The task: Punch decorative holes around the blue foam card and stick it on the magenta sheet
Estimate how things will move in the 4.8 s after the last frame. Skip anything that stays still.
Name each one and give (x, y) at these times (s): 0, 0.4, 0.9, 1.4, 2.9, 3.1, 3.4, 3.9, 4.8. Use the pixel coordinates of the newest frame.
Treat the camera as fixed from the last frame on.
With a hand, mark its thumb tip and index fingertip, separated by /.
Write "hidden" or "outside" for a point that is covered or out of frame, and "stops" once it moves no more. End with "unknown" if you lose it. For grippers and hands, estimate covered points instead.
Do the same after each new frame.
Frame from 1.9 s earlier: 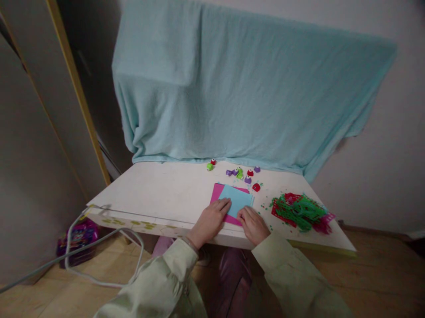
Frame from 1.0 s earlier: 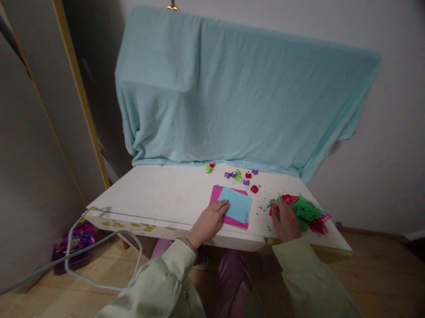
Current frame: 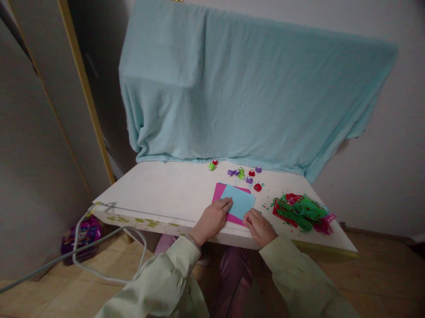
left hand: (225, 215)/(236, 202) (226, 215)/(236, 203) (226, 215)/(236, 203) (235, 217)/(236, 204) (238, 217)/(236, 218) unknown
right hand: (248, 221)/(246, 224) (239, 215)/(238, 214) (240, 217)/(237, 219) (304, 203)/(305, 206) (255, 217)/(256, 203) (249, 216)/(247, 212) (239, 218)/(239, 210) (241, 215)/(237, 215) (240, 215)/(242, 217)

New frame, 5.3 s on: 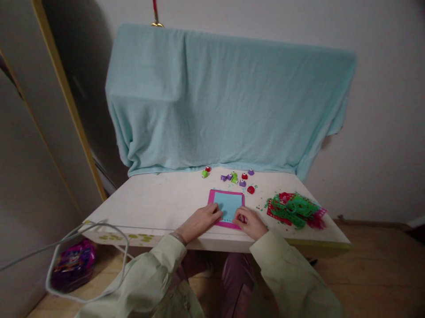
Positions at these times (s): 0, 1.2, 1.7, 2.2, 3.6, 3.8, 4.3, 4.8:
left hand: (222, 220)/(220, 218) (213, 216)/(220, 216) (212, 224)/(224, 223) (211, 226)/(225, 223) (199, 229)/(212, 222) (200, 228)/(210, 221) (220, 234)/(230, 225) (207, 232)/(221, 222)
right hand: (234, 220)/(236, 222) (235, 220)/(237, 221) (234, 220)/(238, 221) (249, 212)/(247, 209) (245, 235)/(238, 222) stops

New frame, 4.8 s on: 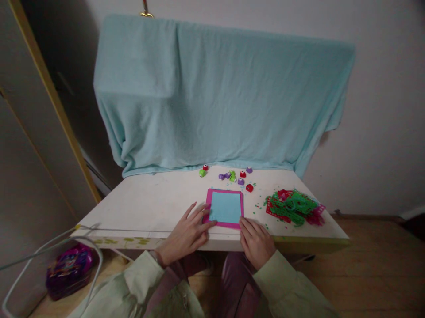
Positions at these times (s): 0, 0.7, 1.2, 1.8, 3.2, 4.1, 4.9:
left hand: (206, 233)/(219, 222) (199, 232)/(213, 221) (198, 232)/(213, 221) (199, 232)/(213, 221) (202, 232)/(215, 221) (199, 233)/(213, 222) (209, 213)/(213, 210)
right hand: (243, 233)/(237, 222) (242, 232)/(237, 220) (228, 236)/(221, 224) (247, 239)/(239, 226) (248, 238)/(240, 227) (248, 237)/(238, 225) (215, 221)/(214, 215)

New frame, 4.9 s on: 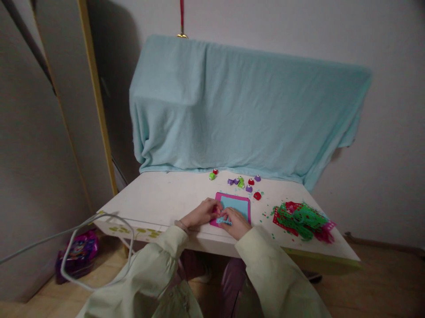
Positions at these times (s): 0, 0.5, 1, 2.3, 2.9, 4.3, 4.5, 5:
perforated light blue strip: (225, 222) (225, 222) (223, 221) (227, 225) (229, 224) (250, 236) (254, 238) (286, 224)
right hand: (222, 223)/(222, 217) (220, 222)/(219, 220) (218, 222)/(217, 222) (223, 227)/(222, 228) (224, 224)/(223, 222) (254, 237)/(251, 239) (259, 239)/(257, 241) (290, 225)/(288, 221)

